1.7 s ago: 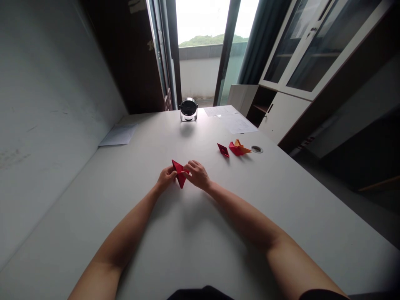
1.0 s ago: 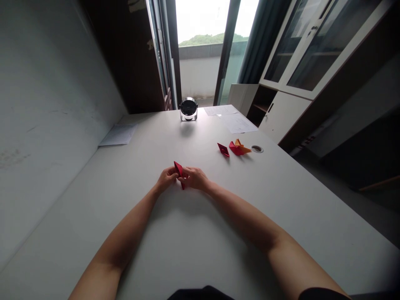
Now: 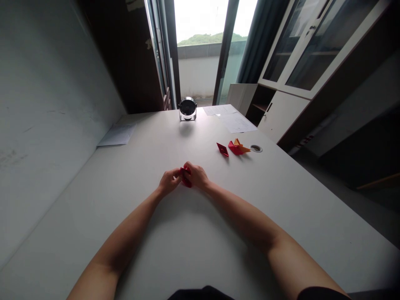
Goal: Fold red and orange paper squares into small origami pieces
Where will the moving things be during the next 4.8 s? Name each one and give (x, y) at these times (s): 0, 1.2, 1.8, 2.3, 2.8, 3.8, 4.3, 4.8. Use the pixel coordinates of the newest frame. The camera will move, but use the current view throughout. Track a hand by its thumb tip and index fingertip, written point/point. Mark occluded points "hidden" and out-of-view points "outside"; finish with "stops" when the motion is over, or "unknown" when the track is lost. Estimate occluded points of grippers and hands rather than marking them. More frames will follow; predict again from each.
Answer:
red origami paper boat: (186, 177) (184, 175) (182, 176) (181, 177) (182, 179) (180, 175) (178, 173) (177, 174)

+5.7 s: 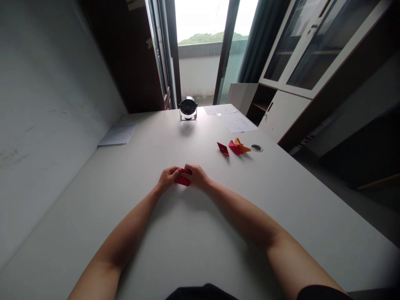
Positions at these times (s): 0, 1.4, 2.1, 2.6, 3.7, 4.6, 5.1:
red origami paper boat: (182, 178) (182, 175) (180, 168) (180, 169) (182, 172) (181, 169) (184, 169)
right hand: (183, 174)/(187, 175) (184, 170)/(190, 175) (188, 166)/(191, 168) (185, 168)/(185, 169) stops

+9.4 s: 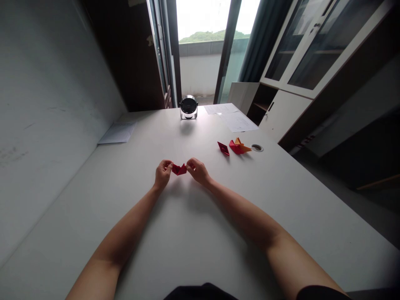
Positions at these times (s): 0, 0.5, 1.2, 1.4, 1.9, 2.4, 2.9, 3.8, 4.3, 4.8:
left hand: (173, 164)/(173, 165) (173, 164)/(173, 165) (170, 163)/(169, 163) (168, 162)/(168, 163) (174, 164)/(174, 164) (174, 164)/(176, 167) (180, 170)/(181, 168) stops
right hand: (188, 167)/(188, 168) (185, 172)/(183, 167) (183, 173)/(182, 173) (185, 170)/(185, 172) (185, 170)/(186, 172) (185, 169)/(185, 172) (188, 166)/(186, 166) (184, 170)/(186, 173) stops

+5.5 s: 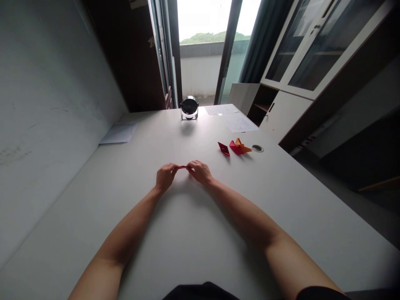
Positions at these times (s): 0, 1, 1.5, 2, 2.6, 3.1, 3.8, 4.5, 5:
left hand: (179, 168)/(180, 169) (178, 170)/(179, 170) (176, 169)/(177, 171) (174, 165)/(176, 169) (174, 166)/(176, 166) (172, 165)/(173, 167) (171, 163)/(171, 162) (173, 166)/(175, 166) (171, 165)/(174, 169)

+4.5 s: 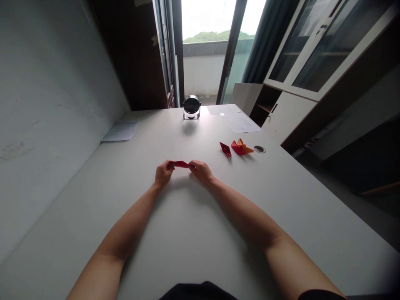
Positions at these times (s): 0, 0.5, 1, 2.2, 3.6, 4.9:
red origami paper boat: (181, 164) (181, 164) (181, 164) (181, 165) (219, 149) (219, 149)
left hand: (174, 165)/(176, 165) (172, 163)/(175, 167) (175, 166)/(178, 165) (177, 166)/(178, 167) (178, 167)/(179, 170) (188, 181)/(189, 166)
right hand: (190, 167)/(188, 168) (190, 167)/(189, 167) (191, 167)/(189, 167) (189, 168)/(188, 169) (204, 158)/(203, 159) (192, 179)/(190, 166)

